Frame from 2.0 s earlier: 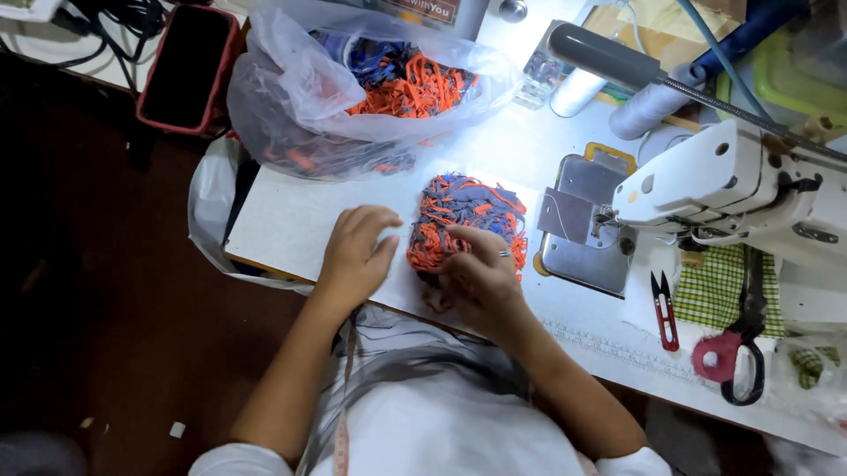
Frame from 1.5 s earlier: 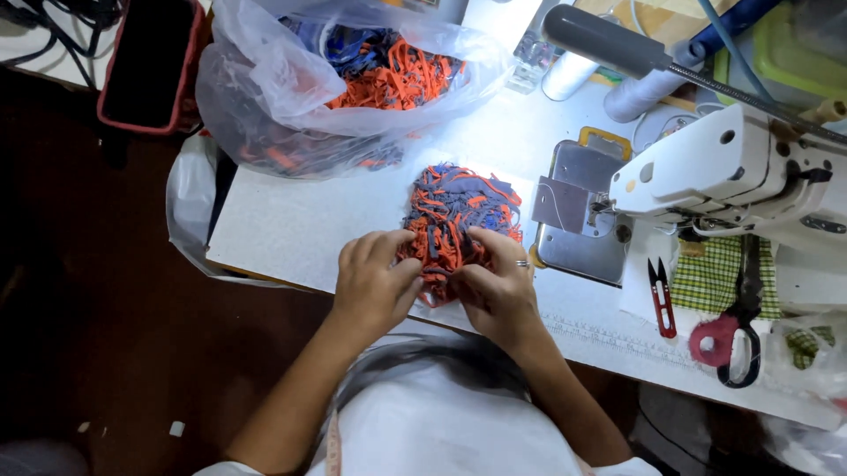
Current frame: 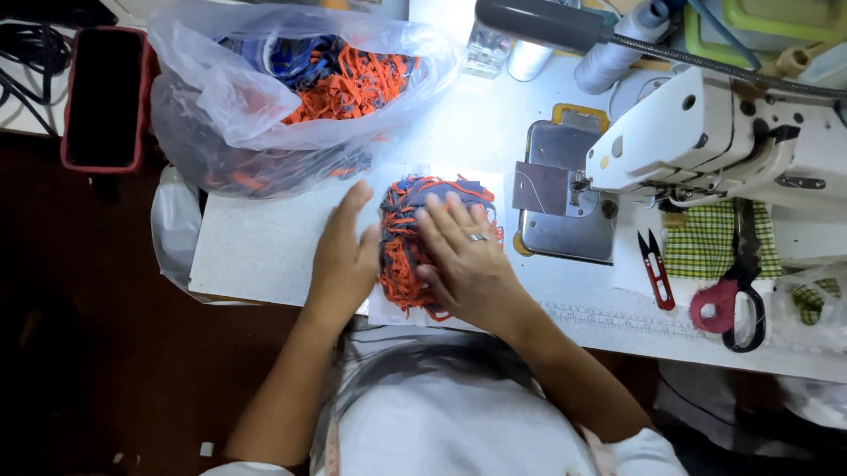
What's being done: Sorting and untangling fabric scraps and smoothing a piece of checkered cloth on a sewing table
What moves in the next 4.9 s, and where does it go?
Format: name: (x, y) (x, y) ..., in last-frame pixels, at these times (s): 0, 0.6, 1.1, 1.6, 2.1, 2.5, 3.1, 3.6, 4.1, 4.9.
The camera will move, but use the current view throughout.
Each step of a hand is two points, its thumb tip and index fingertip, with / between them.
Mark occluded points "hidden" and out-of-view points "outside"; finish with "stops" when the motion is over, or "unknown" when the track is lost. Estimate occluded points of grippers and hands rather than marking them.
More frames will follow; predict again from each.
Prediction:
left hand: (368, 228)/(364, 186) (367, 244)/(372, 199) (391, 265)/(384, 239) (404, 235)/(386, 204) (340, 229)/(372, 169) (336, 222)/(368, 157) (353, 185)/(376, 138) (318, 190)/(353, 129) (339, 257)/(363, 192) (389, 293)/(384, 289)
right hand: (413, 273)/(418, 216) (394, 283)/(396, 218) (407, 235)/(392, 198) (407, 252)/(407, 204) (403, 254)/(405, 202) (404, 253)/(401, 203) (393, 251)/(401, 196) (393, 248)/(400, 197) (394, 259)/(395, 210) (448, 259)/(450, 208)

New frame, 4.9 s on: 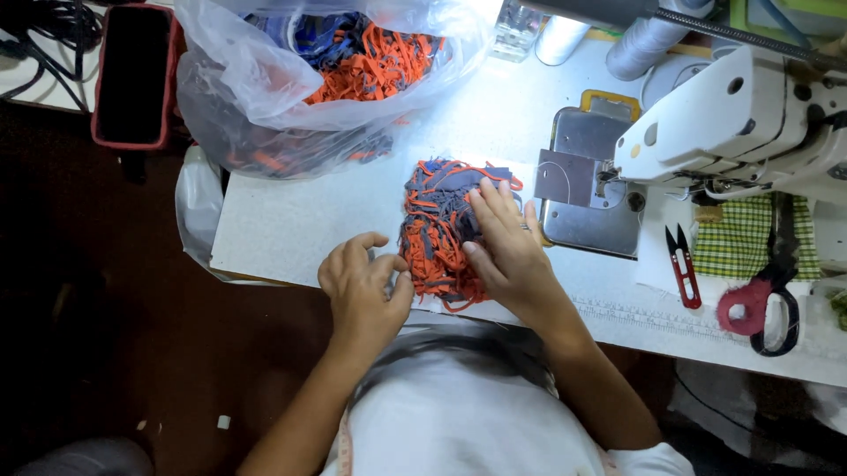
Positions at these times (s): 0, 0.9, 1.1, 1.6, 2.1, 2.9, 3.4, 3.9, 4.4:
orange and blue scrap pile on white backing cloth: (457, 233) (472, 231) (478, 235) (469, 239) (462, 242) (463, 242) (471, 246) (471, 246) (479, 240)
small clump of orange fabric scraps: hidden hidden hidden hidden (371, 34) (407, 66) (550, 135) (498, 196) (501, 189)
left hand: (405, 278)/(400, 273) (481, 249)/(464, 184) (477, 237)/(468, 184) (502, 252)/(489, 193) (498, 259)/(485, 195) (488, 240)/(473, 188) (429, 92)/(437, 68) (458, 130)/(464, 133) (493, 187)/(504, 168)
right hand: (467, 245)/(471, 193) (449, 240)/(459, 191) (522, 218)/(519, 180) (461, 131)/(444, 108) (375, 27)/(364, 5) (425, 80)/(413, 71) (559, 135)/(548, 133) (526, 210)/(511, 190) (510, 199)/(512, 190)

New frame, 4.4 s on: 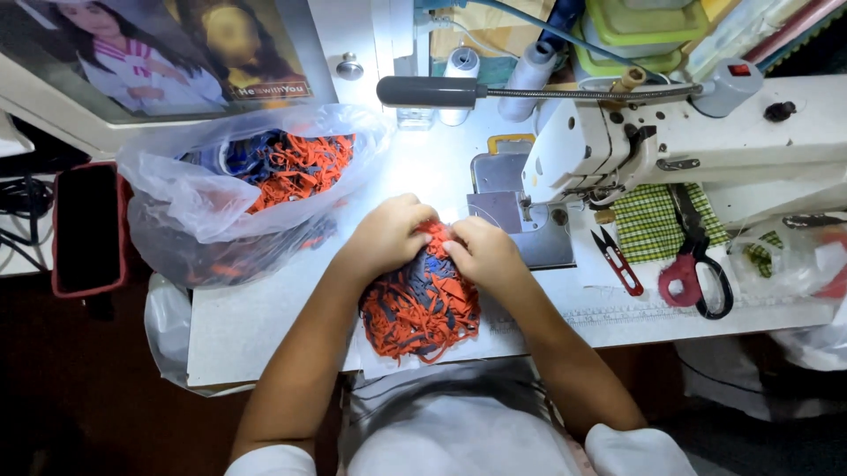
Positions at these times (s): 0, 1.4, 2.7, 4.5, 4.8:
orange and blue scrap pile on white backing cloth: (421, 294) (417, 280) (408, 285) stops
tangle of long orange fabric strips: hidden hidden hidden (228, 35) (288, 103)
left hand: (428, 242)/(434, 223) (414, 227)/(418, 214) (392, 195)/(400, 183) (401, 215)/(415, 200) (398, 210)/(410, 182)
right hand: (447, 247)/(448, 239) (454, 245)/(446, 226) (415, 243)/(405, 221) outside unknown

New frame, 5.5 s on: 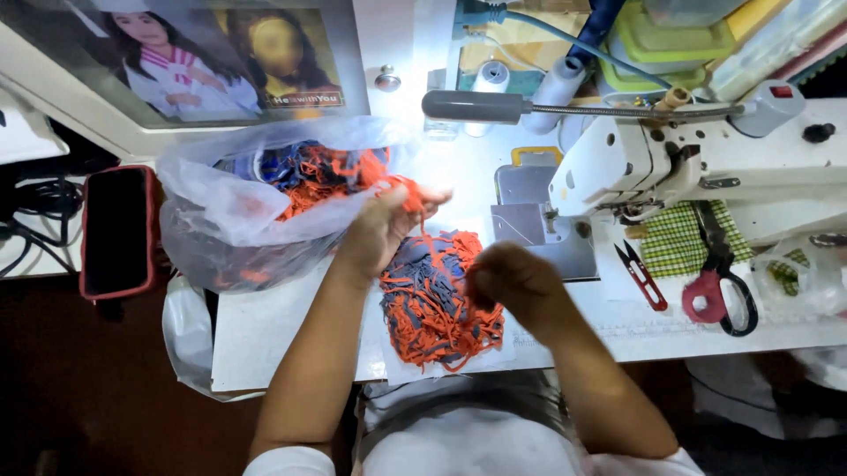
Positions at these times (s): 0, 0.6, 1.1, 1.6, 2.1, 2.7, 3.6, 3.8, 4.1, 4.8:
tangle of long orange fabric strips: (401, 196) (423, 219) (442, 271) (467, 301) (458, 307) (458, 332) (442, 325) (438, 326) (432, 328) hidden
left hand: (404, 184)/(437, 194) (451, 231)/(458, 245) (383, 171)/(419, 174) (326, 161)/(363, 165) (454, 300)/(466, 268) (436, 341)/(434, 345) (417, 348)/(416, 331) (412, 348)/(411, 334) (432, 355)/(424, 329) (464, 345)/(469, 315)
right hand: (477, 284)/(472, 274) (439, 240)/(430, 222) (466, 294)/(455, 287) (468, 325)/(460, 321) (468, 324)/(466, 314) (484, 313)/(468, 307) (479, 324)/(469, 313) (476, 330)/(466, 322) (444, 350)/(440, 329) (485, 328)/(479, 317)

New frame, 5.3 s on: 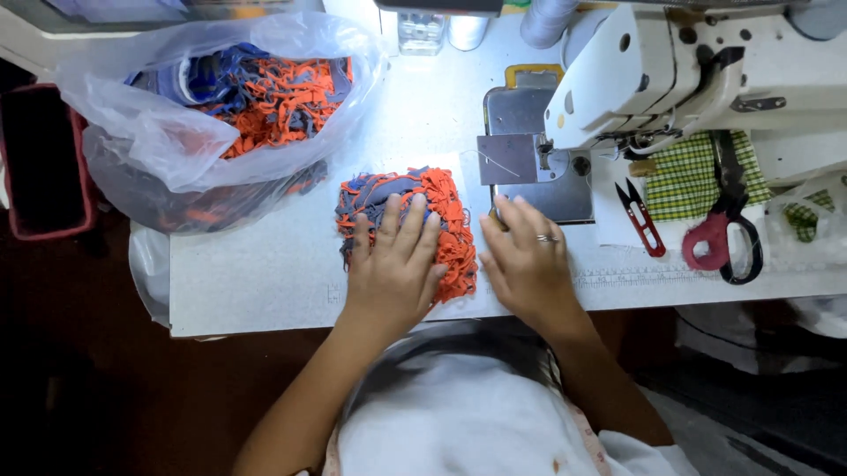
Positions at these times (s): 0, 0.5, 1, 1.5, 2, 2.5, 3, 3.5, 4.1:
orange and blue scrap pile on white backing cloth: (408, 238) (406, 239) (407, 240) (416, 243) (420, 251) (386, 257) (320, 267) (414, 235) (414, 240)
left hand: (448, 267)/(437, 219) (463, 250)/(442, 197) (469, 251)/(452, 197) (378, 215)/(365, 178) (408, 239)/(377, 188) (449, 291)/(438, 234) (378, 300)/(372, 245) (474, 265)/(461, 211) (425, 259)/(409, 213)
right hand: (480, 251)/(481, 220) (477, 241)/(481, 203) (467, 245)/(462, 217) (380, 251)/(377, 191) (433, 160)/(448, 111) (368, 139)/(394, 90) (431, 268)/(412, 207) (572, 343)/(555, 318) (509, 218)/(500, 193)

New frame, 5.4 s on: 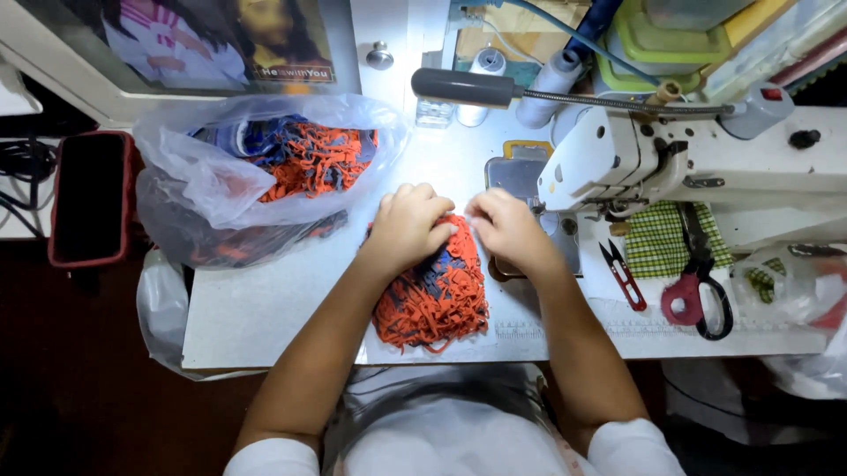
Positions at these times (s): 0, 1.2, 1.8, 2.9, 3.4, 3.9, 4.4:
orange and blue scrap pile on white backing cloth: (429, 280) (457, 274) (458, 278) (450, 269) stops
left hand: (449, 230)/(448, 212) (414, 212)/(417, 208) (431, 227)/(429, 215) (393, 208)/(398, 197) (394, 199)/(395, 203) (382, 209)/(392, 194) (378, 206)/(388, 192)
right hand: (471, 222)/(467, 214) (490, 210)/(488, 207) (463, 215)/(461, 217) (416, 252)/(409, 223) (414, 255)/(407, 225) (405, 250)/(395, 224) (406, 240)/(404, 229)

